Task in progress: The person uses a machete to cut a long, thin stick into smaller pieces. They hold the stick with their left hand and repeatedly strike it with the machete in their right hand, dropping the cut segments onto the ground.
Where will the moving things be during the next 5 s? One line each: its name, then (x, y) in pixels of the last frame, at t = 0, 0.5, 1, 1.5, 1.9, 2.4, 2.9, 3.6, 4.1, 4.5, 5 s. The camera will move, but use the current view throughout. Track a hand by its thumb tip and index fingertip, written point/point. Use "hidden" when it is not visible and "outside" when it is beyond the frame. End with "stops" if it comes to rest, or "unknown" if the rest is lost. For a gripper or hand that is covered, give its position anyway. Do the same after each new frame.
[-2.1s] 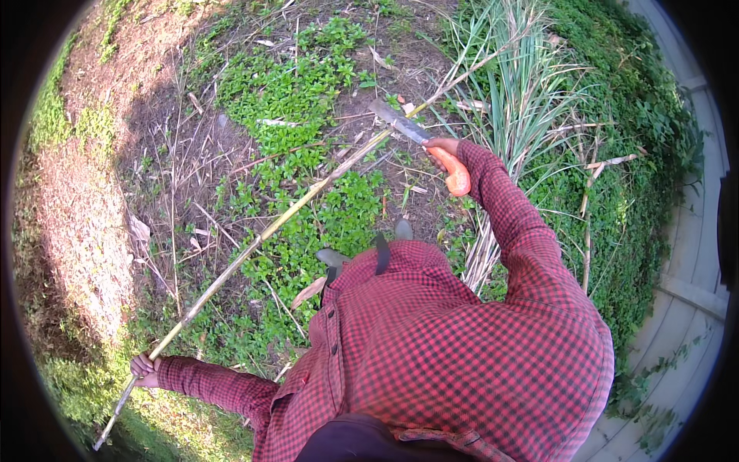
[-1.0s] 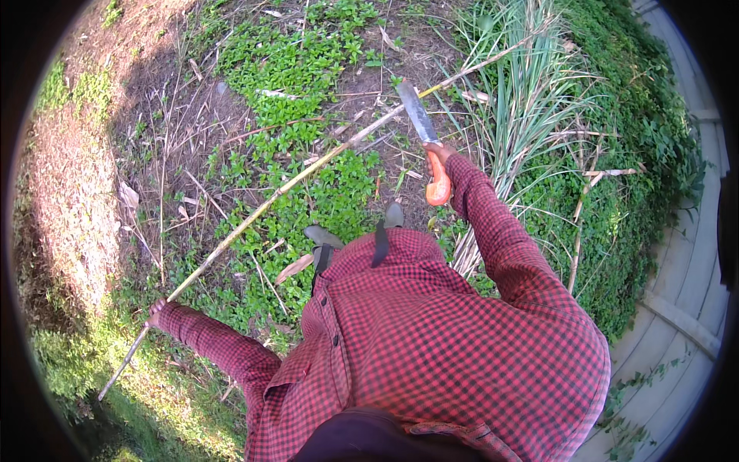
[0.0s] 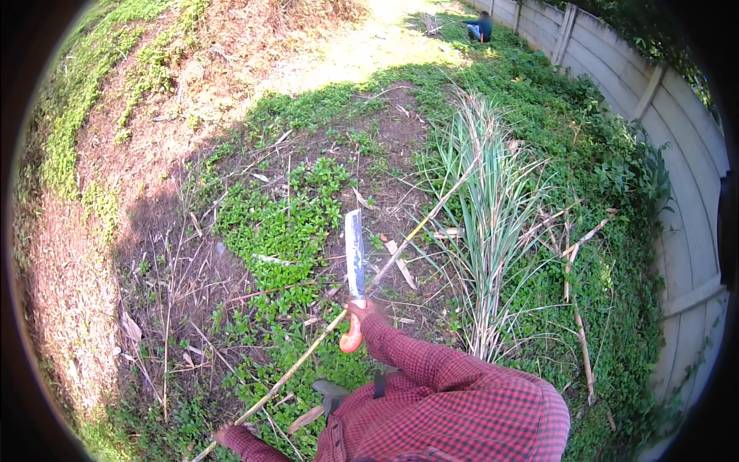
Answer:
machete with orange handle: (356, 278) (345, 265) (344, 269) (351, 276) (350, 263) (325, 268) (392, 253) (375, 300) (406, 278) (374, 315) (395, 293)
long thin cane stalk: (335, 323) (325, 314) (325, 316) (344, 323) (350, 307) (343, 293) (348, 284) (342, 317) (333, 339) stops
left hand: (209, 430)/(215, 425) (211, 427)/(215, 418) (203, 440)/(195, 440) (259, 453)/(245, 442) (261, 448)/(247, 438) (257, 446)/(246, 438) (284, 392)/(275, 396) (318, 353)/(320, 358) (315, 377)/(314, 386) (319, 369)/(320, 380) (316, 366)/(310, 384)
right hand: (346, 307)/(350, 299) (339, 291)/(343, 284) (339, 294)/(344, 287) (349, 305)/(354, 297) (349, 296)/(357, 281) (330, 305)/(334, 284) (386, 272)/(392, 264) (373, 320)/(376, 312) (400, 287)/(406, 287) (382, 327)/(384, 319) (394, 303)/(399, 302)

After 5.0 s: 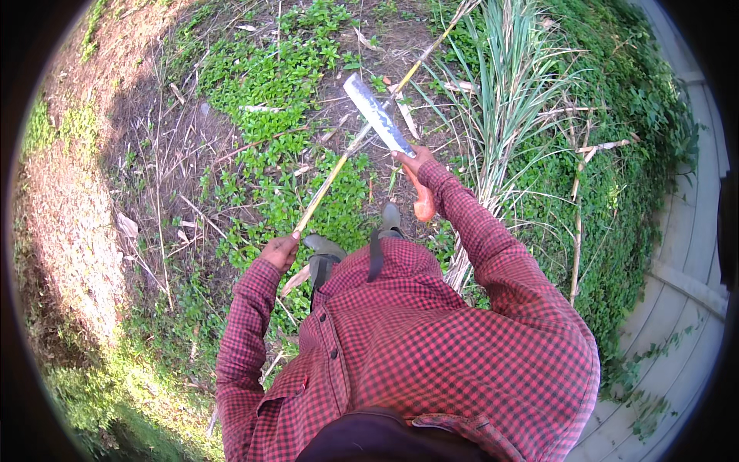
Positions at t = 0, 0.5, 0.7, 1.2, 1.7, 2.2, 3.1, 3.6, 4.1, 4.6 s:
machete with orange handle: (395, 141) (415, 129) (361, 188) (362, 169) (369, 159) (438, 131) (385, 175) (394, 201) (395, 200) (437, 114)
long thin cane stalk: (320, 194) (318, 199) (320, 203) (303, 193) (313, 175) (333, 198) (329, 218) (348, 226) (357, 209) (343, 219)
left hand: (297, 230)/(290, 253) (293, 239)/(286, 261) (305, 239)/(295, 256) (291, 225)/(281, 229) (293, 222)/(283, 223) (275, 329)/(268, 337) (268, 356)/(262, 362) (293, 350)/(287, 353) (344, 221)/(344, 228) (331, 255)/(325, 256)
right hand: (393, 153)/(399, 153) (405, 139)/(412, 143) (372, 197)/(375, 187) (366, 185)/(373, 176) (362, 175)/(369, 179) (431, 135)/(440, 139) (395, 186)/(398, 173) (393, 210)/(403, 200) (395, 210)/(408, 201) (427, 126)/(443, 131)

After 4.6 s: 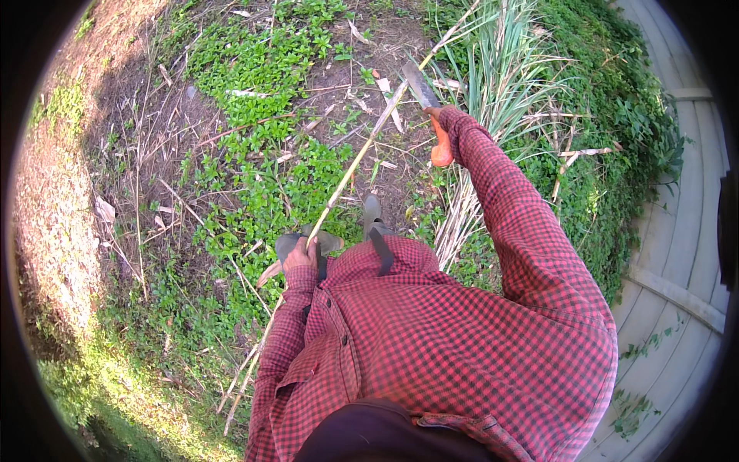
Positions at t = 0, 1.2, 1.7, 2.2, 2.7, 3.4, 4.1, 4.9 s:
machete with orange handle: (431, 107) (414, 149) (387, 178) (370, 186) (368, 165) (300, 76) (189, 83) (241, 106)
long thin cane stalk: (330, 204) (340, 184) (329, 198) (323, 214) (307, 209) (310, 117) (274, 114) (194, 103)
left hand: (316, 240)/(309, 241) (301, 250)/(298, 256) (283, 289)/(281, 298) (272, 327)/(263, 335) (243, 323)/(235, 333) (184, 298)/(173, 311) (180, 312)/(161, 301) (85, 269)/(93, 229)
right hand: (420, 117)/(435, 124) (408, 165)/(415, 168) (390, 190)/(398, 182) (395, 195)/(380, 179) (407, 165)/(404, 156) (345, 115)/(347, 90) (243, 134)/(254, 100) (316, 149)/(318, 116)

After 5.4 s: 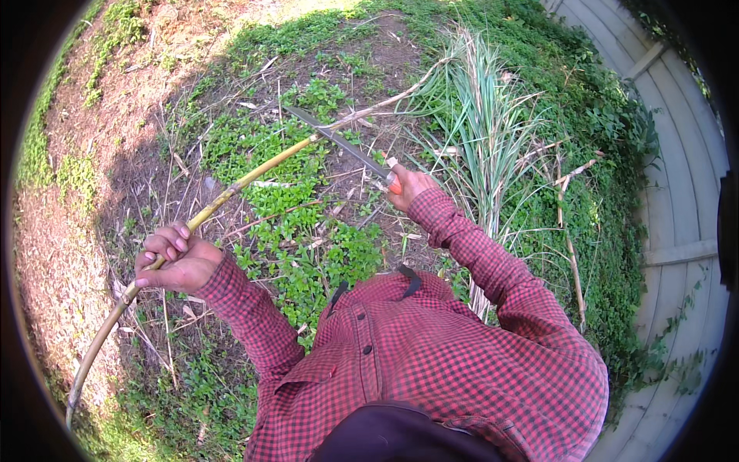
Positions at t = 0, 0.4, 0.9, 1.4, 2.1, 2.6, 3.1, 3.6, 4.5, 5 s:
machete with orange handle: (352, 150) (360, 150) (376, 125) (390, 118) (406, 124) (404, 103) (387, 114) (382, 114) (395, 109) (391, 143)
long thin cane stalk: (254, 174) (255, 162) (279, 133) (273, 148) (263, 138) (197, 187) (162, 232) (252, 186) (236, 206) (247, 231)
left hand: (140, 291)/(156, 258) (114, 294)/(127, 258) (94, 312)/(105, 262) (84, 342)/(93, 298) (73, 335)/(81, 293) (80, 336)/(85, 310) (101, 300)/(107, 281) (162, 299)/(164, 272) (77, 357)/(94, 375) (150, 332)/(155, 304)
right hand: (391, 191)/(398, 178) (401, 187)/(406, 171) (414, 156)/(418, 146) (417, 147)/(419, 134) (410, 161)/(418, 145) (408, 137)/(416, 122) (393, 134)/(398, 123) (395, 140)/(397, 131) (408, 133)/(411, 125) (398, 157)/(404, 152)

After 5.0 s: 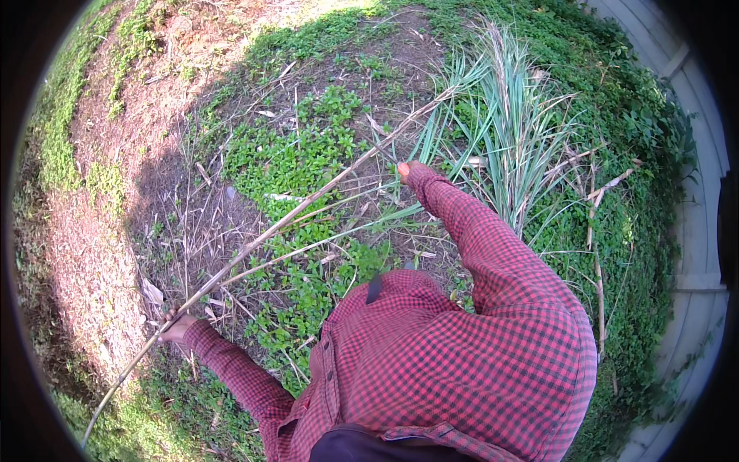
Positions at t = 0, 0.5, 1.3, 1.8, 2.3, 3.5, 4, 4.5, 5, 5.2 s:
machete with orange handle: (394, 161) (359, 112) (395, 179) (411, 211) (420, 172) (218, 103) (207, 100) (281, 119) (298, 150) (331, 94)
long thin cane stalk: (240, 256) (203, 236) hidden hidden (44, 213) (254, 155) (245, 153) (276, 206) (269, 218) (276, 227)
left hand: (155, 343)/(159, 321) (130, 351)/(123, 367) unknown
right hand: (400, 177)/(408, 170) (384, 148)/(388, 133) outside (421, 230)/(429, 227) (420, 204)/(427, 196) (244, 161)/(250, 134) (258, 132)/(259, 105) (330, 133)/(329, 122) (341, 140)/(336, 128) (340, 102)/(343, 92)

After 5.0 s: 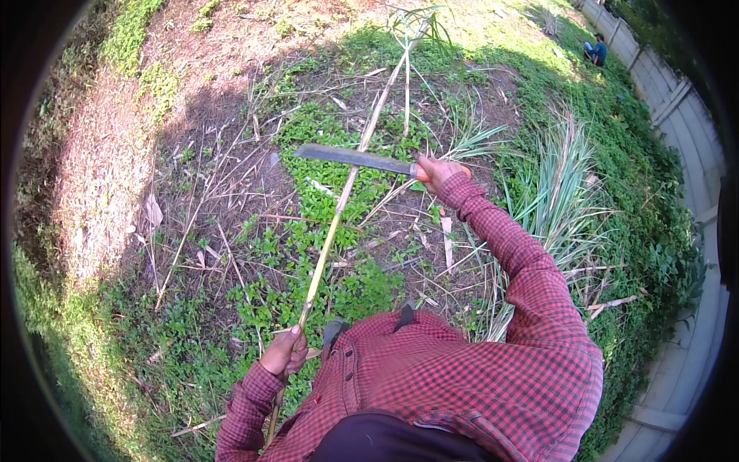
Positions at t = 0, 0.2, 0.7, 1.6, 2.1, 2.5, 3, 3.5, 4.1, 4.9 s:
machete with orange handle: (383, 164) (433, 129) (418, 134) (427, 199) (433, 187) (435, 189) (433, 190) (399, 246) (436, 210) (407, 258)
long thin cane stalk: (338, 215) (340, 226) (334, 245) (346, 251) (349, 246) (351, 246) (359, 260) (360, 266) (378, 253) (378, 253)
left hand: (295, 325)/(296, 349) (291, 345)/(292, 370) (289, 382)/(293, 404) (305, 344)/(303, 362) (307, 342)/(305, 359) (308, 340)/(306, 359) (314, 340)/(311, 353) (334, 312)/(329, 321) (341, 314)/(338, 322) (341, 307)/(342, 325)
right hand: (426, 175)/(426, 163) (437, 140)/(444, 133) (443, 155)/(450, 148) (425, 207)/(429, 216) (432, 195)/(432, 205) (433, 197)/(434, 206) (431, 200)/(435, 208) (407, 257)/(412, 258) (430, 229)/(434, 234) (437, 274)/(434, 256)

